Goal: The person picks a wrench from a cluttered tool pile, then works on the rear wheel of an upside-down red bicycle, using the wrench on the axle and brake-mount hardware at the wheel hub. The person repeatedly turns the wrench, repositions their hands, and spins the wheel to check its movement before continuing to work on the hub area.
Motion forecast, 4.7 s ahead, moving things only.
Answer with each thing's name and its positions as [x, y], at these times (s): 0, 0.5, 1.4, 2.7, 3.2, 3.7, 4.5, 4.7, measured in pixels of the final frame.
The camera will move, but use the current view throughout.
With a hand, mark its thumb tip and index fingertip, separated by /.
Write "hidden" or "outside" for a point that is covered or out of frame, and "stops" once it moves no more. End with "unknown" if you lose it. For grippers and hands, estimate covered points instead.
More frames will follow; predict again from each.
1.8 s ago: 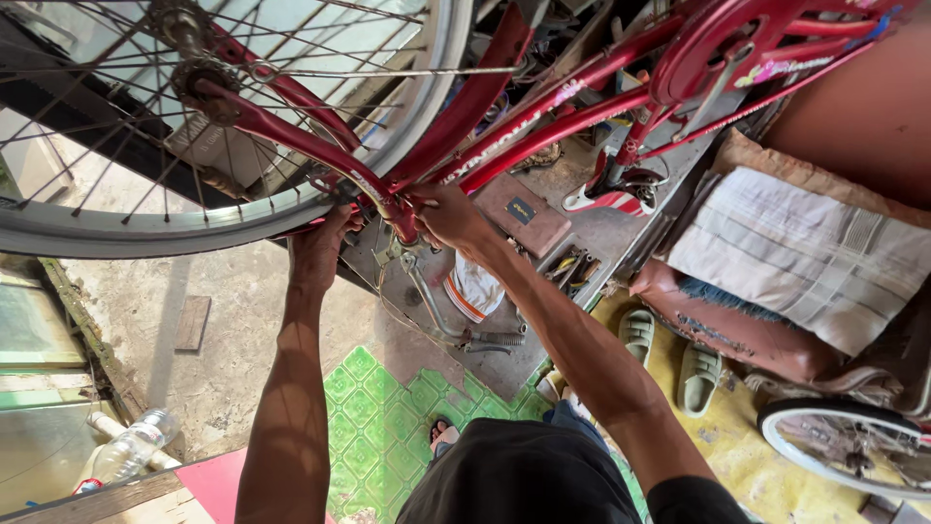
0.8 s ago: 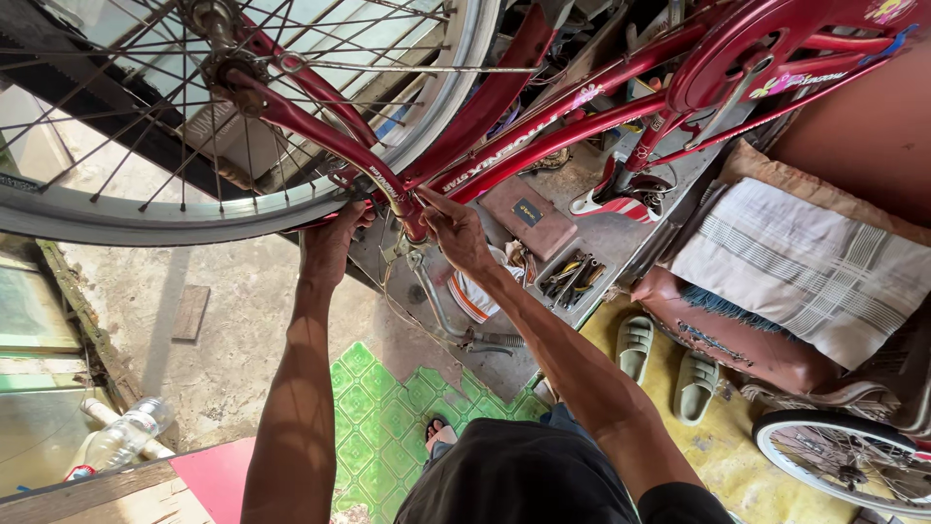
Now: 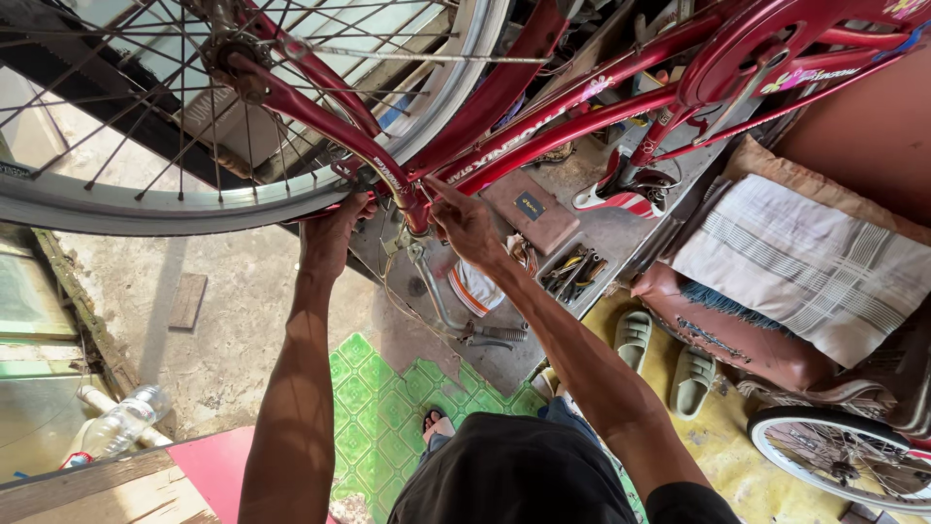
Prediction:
small silver wrench: [428, 191] [429, 196] [424, 193] [429, 192] [447, 204] [452, 205] [455, 203] [445, 205]
left hand: [360, 196]/[359, 185] [361, 195]/[358, 182] [362, 195]/[361, 183] [369, 196]/[348, 155] [374, 194]/[348, 150] [396, 190]/[384, 162] [403, 189]/[377, 145] [407, 187]/[387, 159]
right hand: [429, 206]/[423, 173] [431, 204]/[421, 186] [425, 205]/[420, 175] [434, 199]/[424, 176] [426, 219]/[425, 205] [421, 210]/[426, 194] [419, 200]/[428, 191] [414, 205]/[421, 205]

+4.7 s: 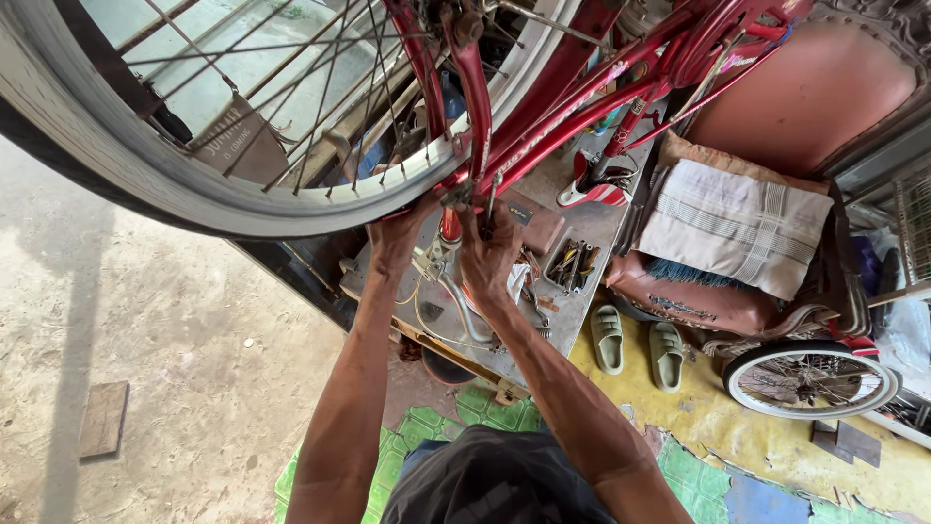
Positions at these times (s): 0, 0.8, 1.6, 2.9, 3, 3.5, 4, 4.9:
left hand: [443, 192]/[417, 169] [386, 155]/[403, 145] [391, 160]/[396, 150] [465, 187]/[473, 166] [469, 187]/[478, 169] [487, 187]/[493, 168] [496, 192]/[503, 179] [493, 194]/[506, 181]
right hand: [462, 203]/[465, 204] [459, 208]/[465, 211] [460, 205]/[468, 212] [540, 241]/[545, 238] [548, 241]/[553, 237] [579, 235]/[582, 233] stops

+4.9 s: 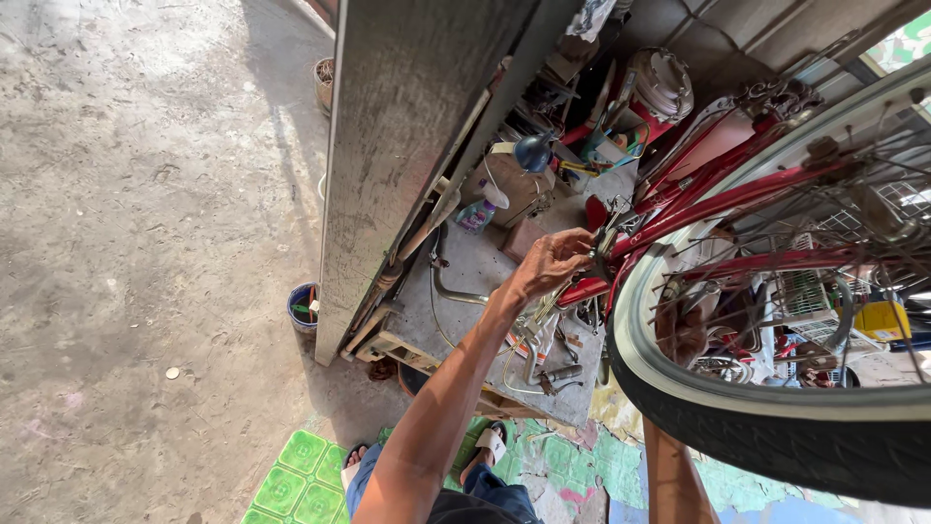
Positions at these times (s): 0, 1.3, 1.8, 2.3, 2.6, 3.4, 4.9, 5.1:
small silver wrench: hidden [603, 287] [604, 322] [589, 322] [592, 317] [612, 294] hidden hidden
left hand: [590, 259]/[597, 247] [568, 278]/[547, 254] [566, 273]/[557, 258] [565, 276]/[552, 263] [552, 280]/[532, 258] [571, 298]/[549, 251] [547, 230]/[550, 225] [543, 234]/[549, 228]
right hand: [668, 306]/[667, 306] [593, 302]/[583, 295] [596, 334]/[586, 326] [584, 341]/[572, 334] [589, 332]/[578, 324] [598, 298]/[606, 289] [616, 306]/[625, 291] [611, 310]/[626, 290]

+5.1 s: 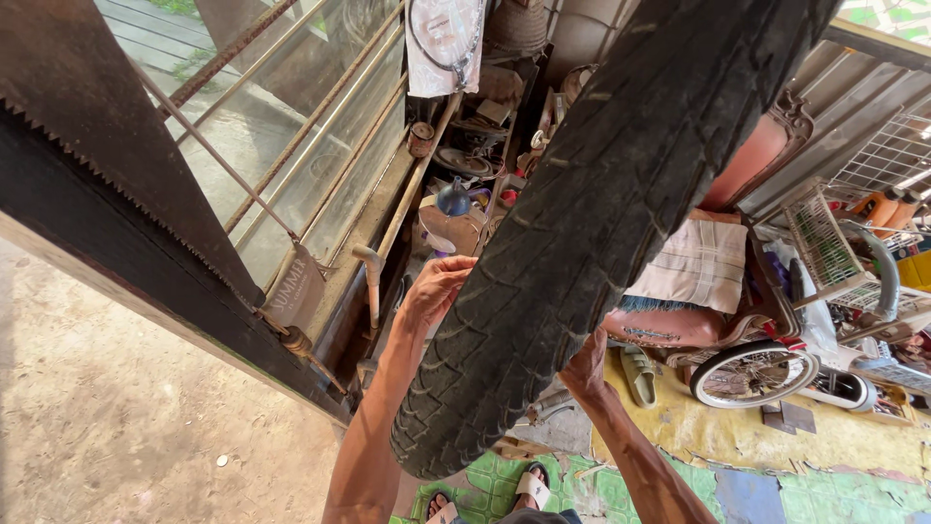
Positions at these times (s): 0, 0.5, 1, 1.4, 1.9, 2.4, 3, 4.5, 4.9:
small silver wrench: hidden hidden [559, 315] [552, 307] [552, 306] [552, 305] [553, 307] [526, 302] [500, 305]
left hand: [473, 270]/[480, 263] [481, 282]/[491, 276] [474, 294]/[484, 287] [444, 351]/[451, 340] [442, 354]/[448, 342] [442, 355]/[448, 341] [435, 353]/[439, 336] [440, 332]/[422, 313] [434, 335]/[415, 313]
right hand: [542, 329]/[553, 307] [557, 323]/[549, 313] [548, 316]/[547, 305] [543, 313]/[545, 304] [544, 313]/[547, 302] [543, 311]/[547, 301] [543, 312]/[546, 307] [542, 311]/[529, 311] [513, 311]/[500, 304]

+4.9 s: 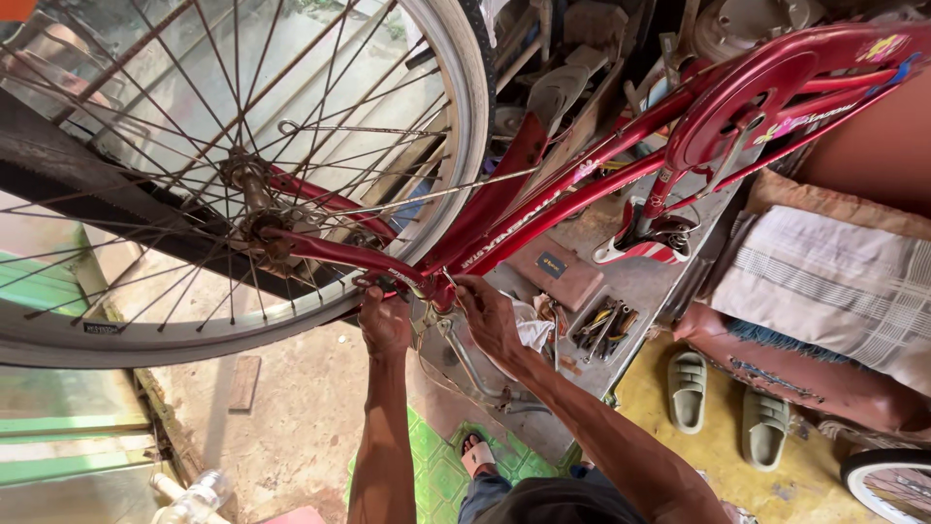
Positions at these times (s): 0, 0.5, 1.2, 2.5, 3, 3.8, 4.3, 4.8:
small silver wrench: [449, 281] [439, 285] [443, 287] [453, 278] [465, 270] [451, 278] stops
left hand: [375, 291]/[378, 267] [371, 295]/[375, 270] [372, 296]/[372, 269] [403, 282]/[397, 256] [398, 281]/[388, 257] [395, 285]/[382, 257] [393, 285]/[381, 253] [397, 284]/[386, 263]
right hand: [458, 291]/[455, 280] [445, 289]/[436, 273] [450, 292]/[443, 280] [457, 282]/[448, 268] [462, 273]/[451, 268] [454, 282]/[442, 269] [454, 286]/[446, 266] [449, 281]/[438, 259]

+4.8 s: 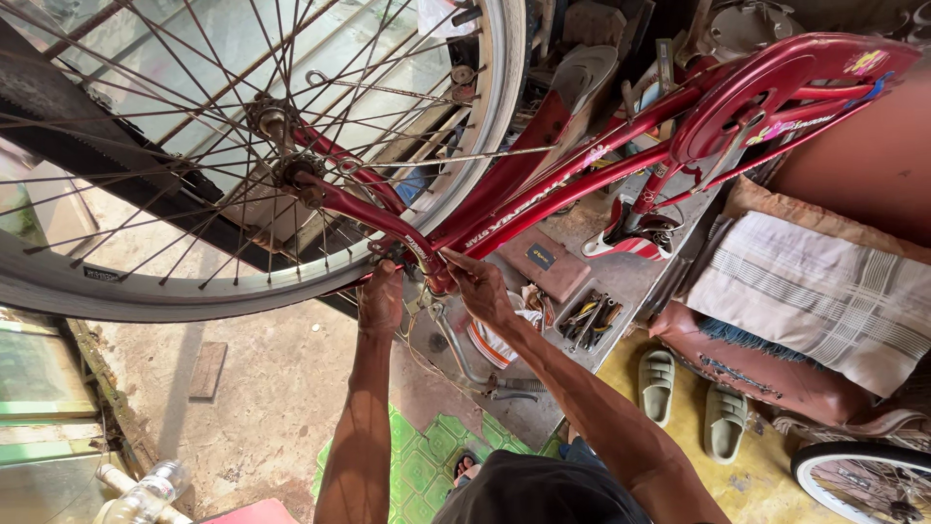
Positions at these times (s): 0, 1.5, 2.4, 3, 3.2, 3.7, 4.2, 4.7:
right hand: [445, 264]/[436, 241] [454, 257]/[442, 257] [446, 256]/[438, 271] [447, 268]/[439, 244] [445, 261]/[436, 240] [455, 257]/[435, 262] [446, 266]/[439, 245] [451, 261]/[438, 257]

